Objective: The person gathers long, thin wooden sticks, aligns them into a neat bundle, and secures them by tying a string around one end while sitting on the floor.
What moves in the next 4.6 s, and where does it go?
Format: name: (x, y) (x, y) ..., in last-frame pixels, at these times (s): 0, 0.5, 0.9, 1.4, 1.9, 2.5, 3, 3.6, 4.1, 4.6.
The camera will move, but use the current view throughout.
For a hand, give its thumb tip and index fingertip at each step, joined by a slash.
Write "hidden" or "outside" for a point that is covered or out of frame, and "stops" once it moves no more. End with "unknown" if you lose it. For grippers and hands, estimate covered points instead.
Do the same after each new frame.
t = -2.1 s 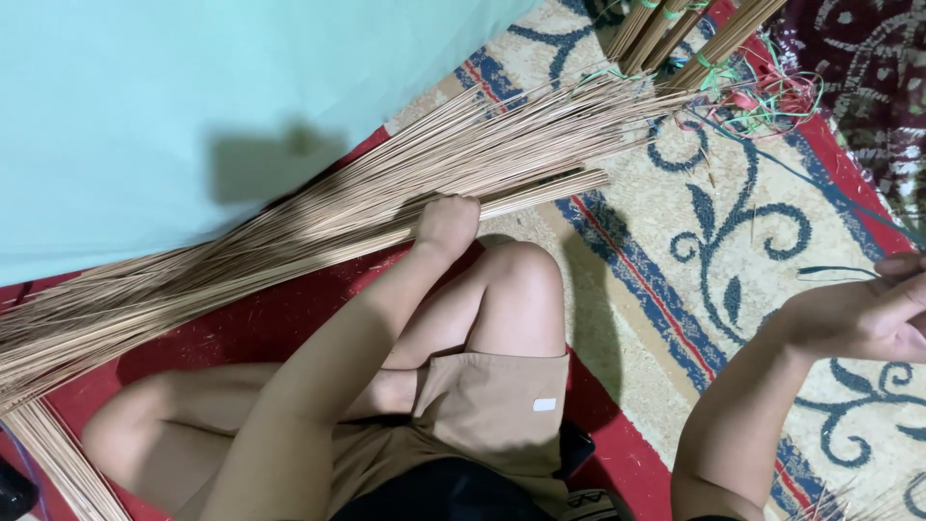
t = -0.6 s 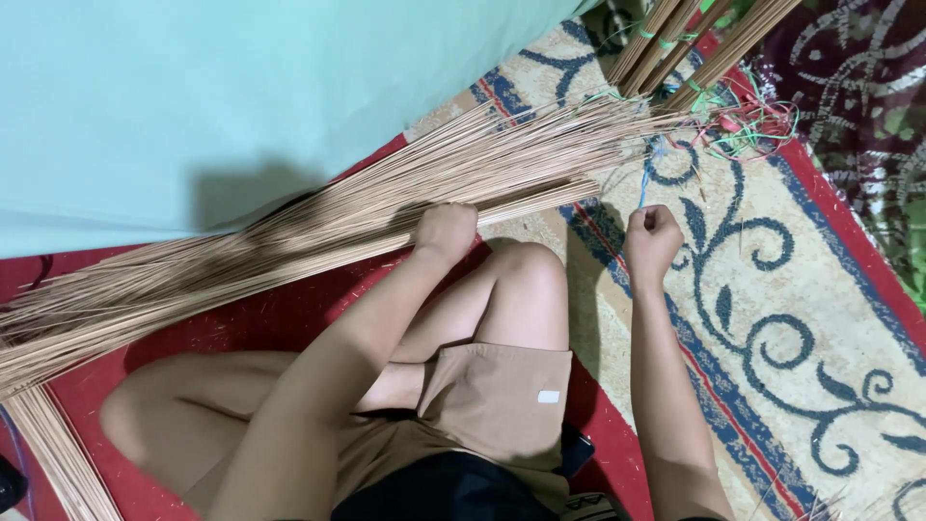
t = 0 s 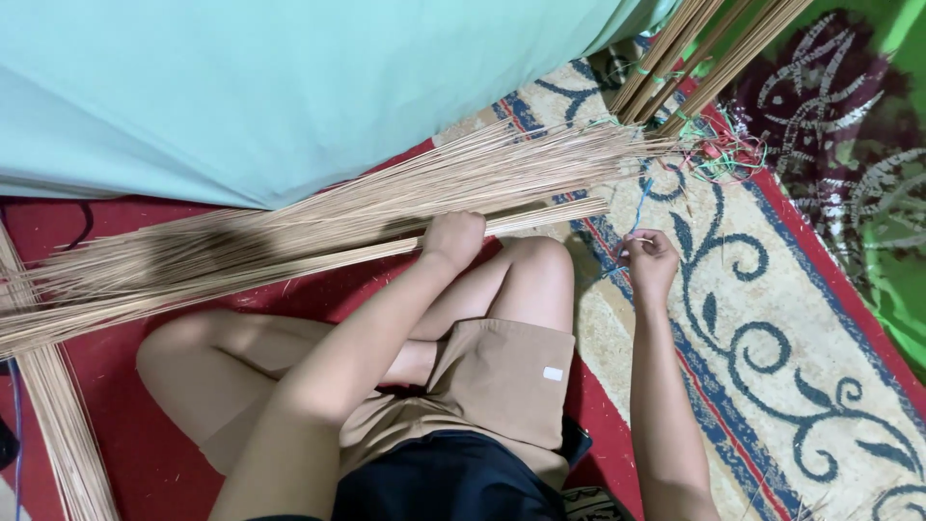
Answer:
blue plastic string: (637, 220) (600, 243) (585, 227) (585, 204) (585, 210) (591, 217) (592, 221) (623, 204) (621, 196) (648, 174)
right hand: (628, 236)/(630, 235) (605, 246)/(613, 245) (568, 259)/(590, 239) (575, 228)/(579, 222) (584, 239)/(587, 239) (617, 237)/(612, 232) (609, 234)/(610, 232) (625, 239)/(642, 227) (579, 237)/(584, 219) (656, 212)/(670, 204)

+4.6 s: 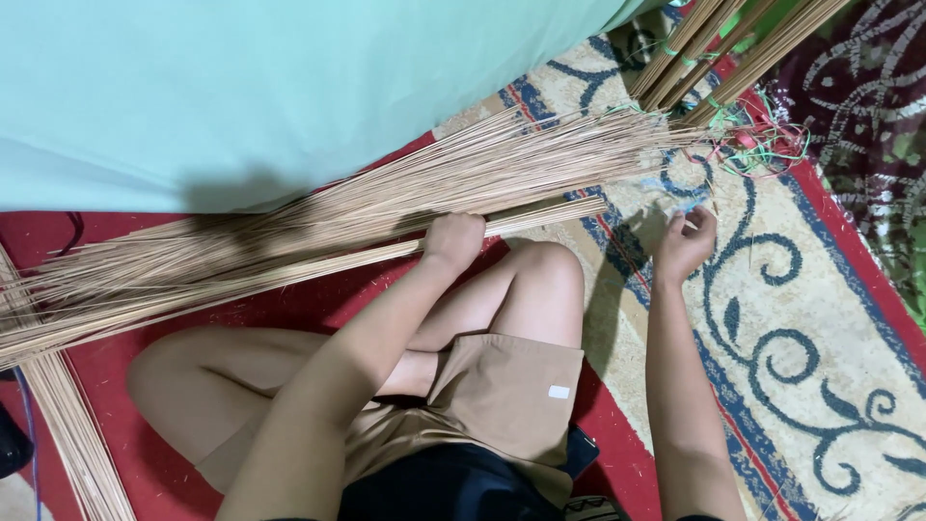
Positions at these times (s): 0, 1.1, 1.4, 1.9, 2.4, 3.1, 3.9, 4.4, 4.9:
small bundle of thin wooden sticks: (330, 265) (343, 253) (346, 253) (381, 251) (391, 256) (410, 255) stops
blue plastic string: (677, 200) (662, 189) stops
red plastic string: (744, 140) (682, 190) (676, 273) (588, 200) (584, 164) (571, 176) (559, 200) (591, 198) (603, 195)
left hand: (471, 229)/(469, 238) (479, 222)/(477, 233) (485, 221)/(484, 229) (526, 203)/(516, 201) (532, 211)/(521, 210) (555, 214)/(555, 181) (581, 202)/(593, 187) (576, 203)/(586, 190) (575, 206)/(592, 182)
right hand: (681, 217)/(698, 209) (673, 208)/(671, 209) (720, 210)/(718, 205) (595, 195)/(592, 193) (594, 173)/(591, 180) (589, 174)/(572, 186) (584, 188)/(582, 202) (604, 221)/(593, 223) (636, 228)/(615, 228)

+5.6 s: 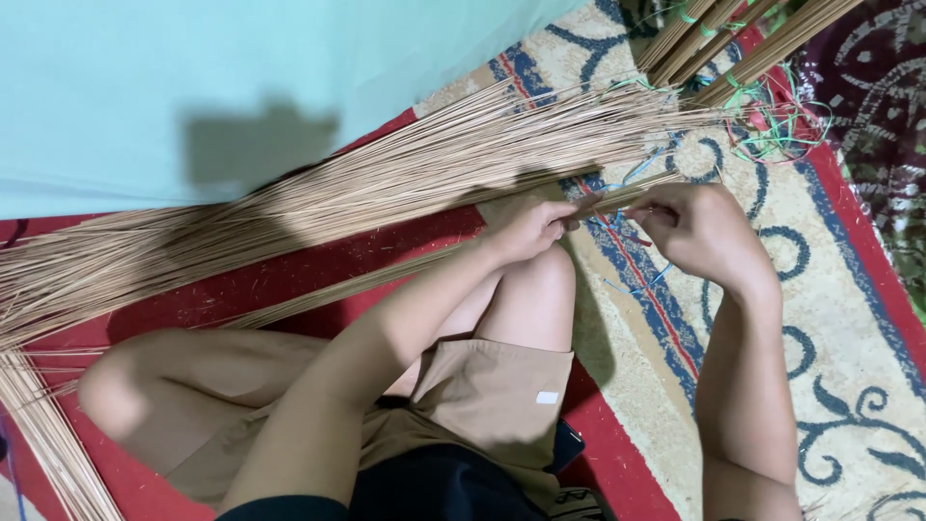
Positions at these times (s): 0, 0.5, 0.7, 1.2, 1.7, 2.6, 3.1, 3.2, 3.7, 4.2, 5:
small bundle of thin wooden sticks: (398, 271) (413, 272) (411, 269) (399, 286) (383, 275) (375, 263) (388, 262) (389, 261) (389, 278) (385, 281) (376, 256)
red plastic string: (605, 207) (614, 231) (615, 223) (623, 246) (610, 207) (594, 206) (599, 217) (605, 222) (609, 246) (612, 233) (585, 206)
left hand: (555, 223)/(577, 228) (576, 242)/(612, 222) (580, 246)/(613, 222) (589, 276)/(634, 243) (583, 234)/(618, 192) (568, 209)/(596, 174) (556, 228)/(548, 240) (579, 236)/(570, 240) (576, 266)/(611, 248) (565, 249)/(604, 222) (560, 217)/(585, 198)
right hand: (654, 217)/(627, 219) (614, 157)/(609, 153) (642, 136)/(636, 132) (607, 175)/(610, 176) (582, 220)/(587, 233) (616, 259)/(613, 272) (695, 216)/(651, 226) (671, 170)/(640, 190) (616, 165)/(616, 170) (586, 185)/(579, 191) (616, 241)/(613, 250)

